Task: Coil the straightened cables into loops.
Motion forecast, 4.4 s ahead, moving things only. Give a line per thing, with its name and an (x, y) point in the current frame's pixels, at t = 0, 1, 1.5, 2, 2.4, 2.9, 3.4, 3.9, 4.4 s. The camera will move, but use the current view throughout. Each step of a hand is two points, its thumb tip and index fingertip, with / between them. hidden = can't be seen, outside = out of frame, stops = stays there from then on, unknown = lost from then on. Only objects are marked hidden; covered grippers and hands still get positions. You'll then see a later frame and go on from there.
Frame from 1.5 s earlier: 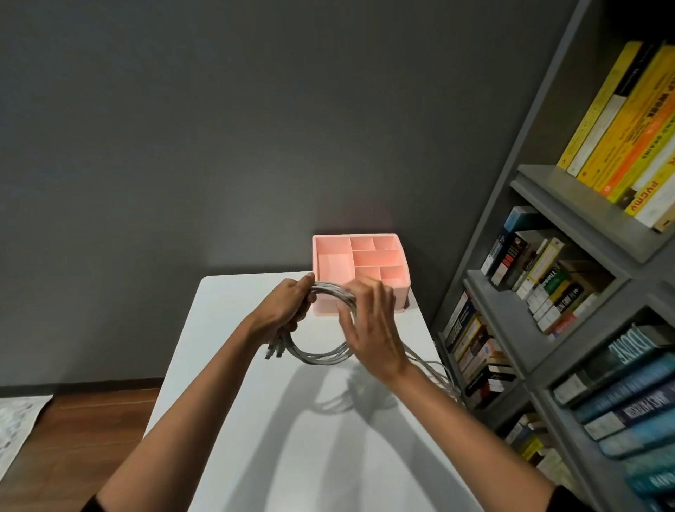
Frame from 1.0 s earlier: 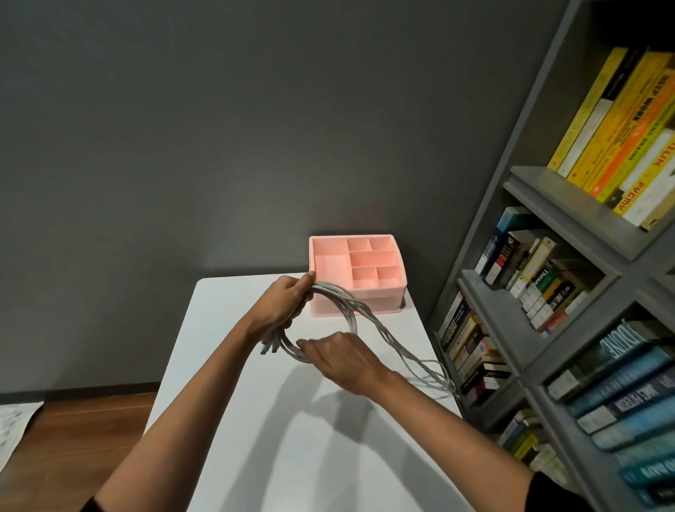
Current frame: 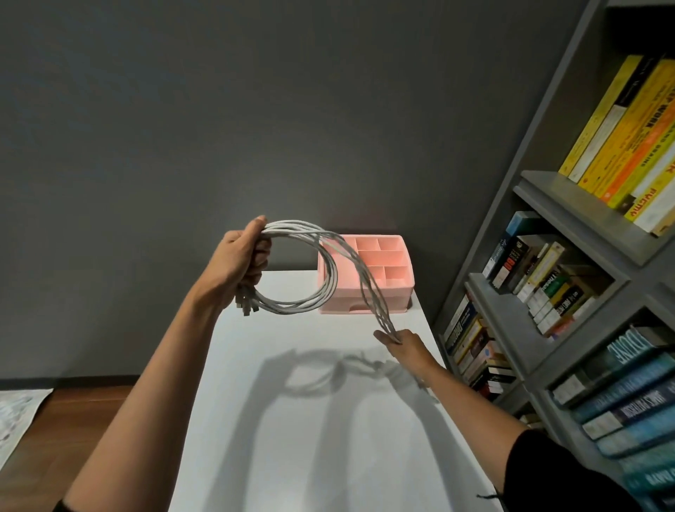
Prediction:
bundle of gray cables: (328, 267) (352, 288) (358, 295) (342, 304) (319, 310) (290, 314) (326, 313) (303, 309) (322, 305)
left hand: (266, 216)/(252, 247) (318, 260)/(302, 290) (317, 251)/(310, 286) (296, 255)/(300, 292) (298, 270)/(295, 305) (245, 269)/(250, 304) (297, 256)/(281, 292) (268, 251)/(274, 279) (278, 252)/(276, 282)
right hand: (374, 332)/(388, 351) (365, 279)/(377, 285) (334, 278)/(346, 308) (330, 345)/(336, 334) (312, 302)/(337, 324) (370, 320)/(374, 332) (324, 339)/(328, 337) (315, 337)/(323, 344) (318, 328)/(325, 327)

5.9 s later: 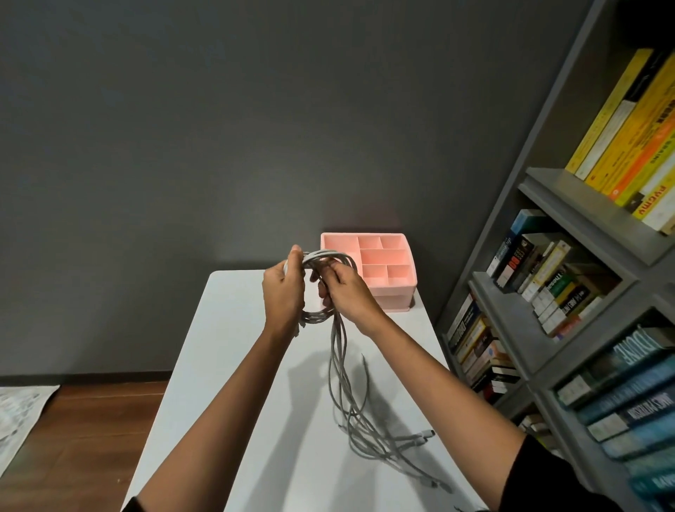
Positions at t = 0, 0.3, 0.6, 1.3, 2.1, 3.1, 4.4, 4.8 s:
bundle of gray cables: (336, 319) (330, 318) (332, 318) (330, 314) (330, 306) (331, 310) (333, 299) (337, 304)
left hand: (295, 246)/(299, 282) (298, 250)/(291, 281) (302, 253)/(295, 282) (301, 244)/(291, 275) (297, 236)/(284, 266) (297, 240)/(293, 275) (301, 219)/(297, 246) (305, 226)/(290, 258)
right hand: (321, 261)/(311, 279) (314, 276)/(306, 280) (316, 289)/(318, 287) (319, 292)/(318, 290) (329, 287)/(318, 285) (313, 290)/(324, 302) (323, 242)/(316, 243) (312, 260)/(314, 280)

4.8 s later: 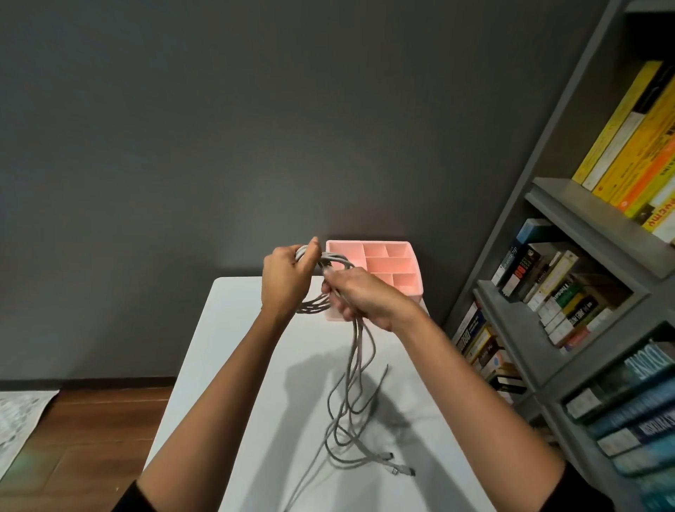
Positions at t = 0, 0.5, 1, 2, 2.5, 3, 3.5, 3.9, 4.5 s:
bundle of gray cables: (346, 317) (335, 321) (350, 333) (337, 344) (342, 341) (347, 337) (356, 334) (350, 320) (360, 281)
left hand: (314, 236)/(299, 270) (299, 262)/(294, 291) (332, 308)/(333, 287) (313, 271)/(306, 307) (305, 271)/(303, 295) (316, 272)/(310, 300) (320, 265)/(310, 292) (310, 247)/(307, 277) (314, 216)/(309, 243)
right hand: (321, 271)/(323, 292) (320, 285)/(329, 277) (340, 285)/(344, 302) (340, 312)/(336, 311) (325, 304)/(324, 298) (331, 319)/(336, 308) (339, 305)/(334, 311) (343, 358)/(357, 374) (367, 315)/(370, 333)

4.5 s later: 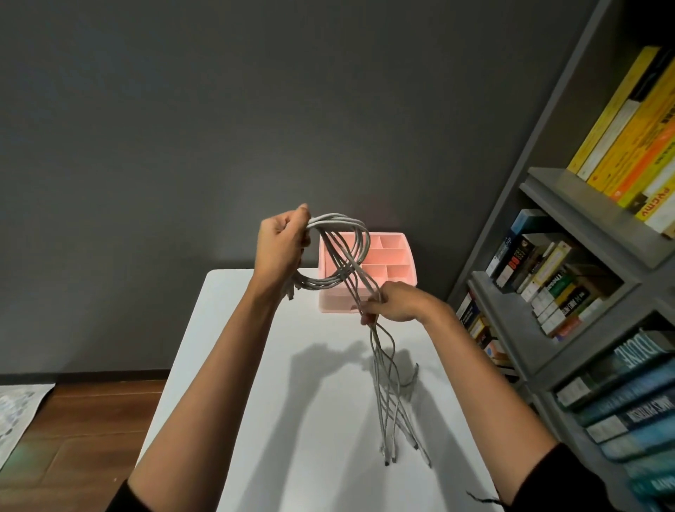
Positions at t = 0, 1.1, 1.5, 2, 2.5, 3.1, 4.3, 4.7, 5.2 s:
bundle of gray cables: (351, 272) (347, 238) (350, 239) (341, 238) (332, 237) (318, 229) (310, 277) (307, 276) (324, 290)
left hand: (303, 206)/(298, 233) (294, 165)/(287, 195) (299, 167)/(293, 197) (284, 165)/(277, 195) (274, 165)/(265, 194) (245, 150)/(234, 177) (275, 216)/(275, 231) (270, 216)/(269, 230) (293, 207)/(283, 245)
right hand: (359, 306)/(363, 324) (370, 329)/(377, 330) (380, 327)/(391, 326) (376, 328)/(374, 343) (370, 355)/(357, 340) (379, 396)/(373, 385) (310, 259)/(320, 241) (292, 253)/(302, 249) (307, 246)/(302, 248)

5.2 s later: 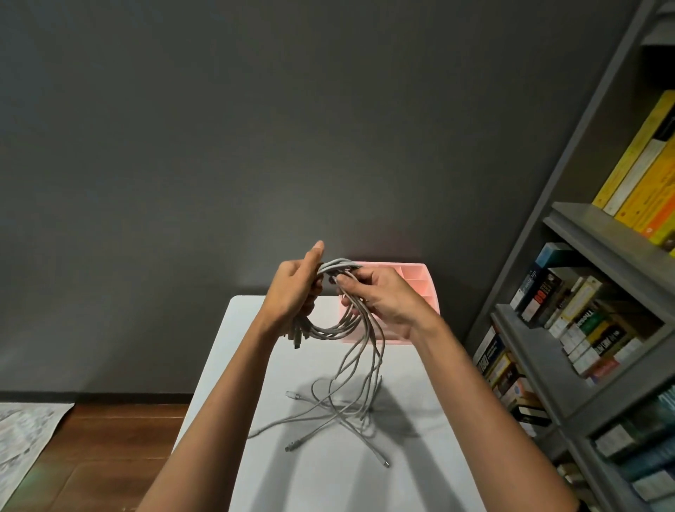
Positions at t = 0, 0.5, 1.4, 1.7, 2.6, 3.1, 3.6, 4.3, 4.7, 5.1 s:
bundle of gray cables: (353, 324) (357, 328) (359, 339) (360, 347) (387, 372) (395, 371) (394, 374) (401, 379) stops
left hand: (325, 242)/(315, 279) (353, 270)/(340, 285) (340, 271)/(326, 304) (342, 283)/(327, 315) (357, 308)/(351, 345) (379, 334)/(354, 345) (381, 332)/(356, 349) (399, 319)/(370, 339) (361, 265)/(381, 352) (392, 316)/(392, 336)
right hand: (337, 280)/(331, 282) (344, 293)/(337, 288) (349, 298)/(340, 315) (343, 332)/(359, 328) (358, 309)/(377, 334) (367, 301)/(378, 330) (372, 303)/(372, 321) (380, 304)/(404, 339) (378, 302)/(402, 337) (379, 302)/(406, 332)

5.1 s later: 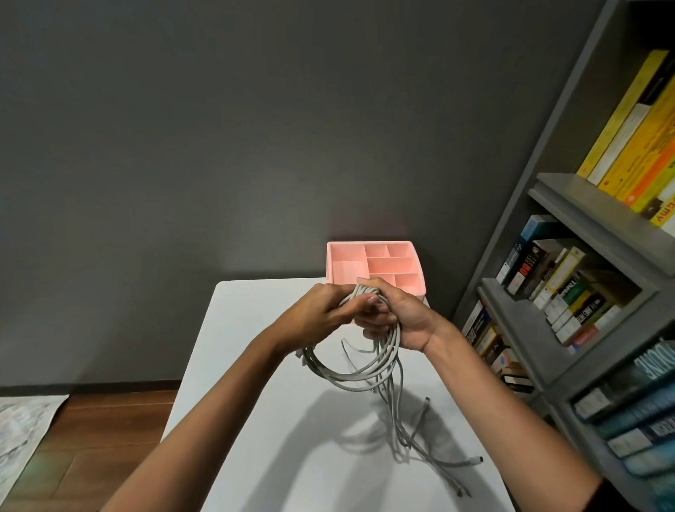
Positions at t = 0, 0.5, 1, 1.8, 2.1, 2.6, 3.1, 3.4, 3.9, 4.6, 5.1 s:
bundle of gray cables: (380, 357) (377, 345) (357, 303) (357, 300) (353, 298) (349, 310) (327, 320) (318, 325) (294, 332) (317, 310) (310, 317)
left hand: (371, 294)/(370, 314) (351, 271)/(332, 299) (304, 233)/(285, 263) (342, 297)/(327, 324) (339, 287)/(319, 314) (330, 280)/(311, 305) (318, 279)/(302, 309) (302, 290)/(298, 314) (269, 287)/(259, 321) (276, 264)/(274, 296) (266, 263)/(267, 294)
right hand: (358, 280)/(386, 309) (366, 306)/(370, 326) (368, 362)/(390, 370) (392, 264)/(397, 278) (377, 275)/(385, 284) (344, 280)/(356, 323) (342, 332)/(359, 333) (335, 279)/(340, 301) (377, 346)/(389, 359) (319, 328)/(326, 321) (335, 330)/(347, 350)

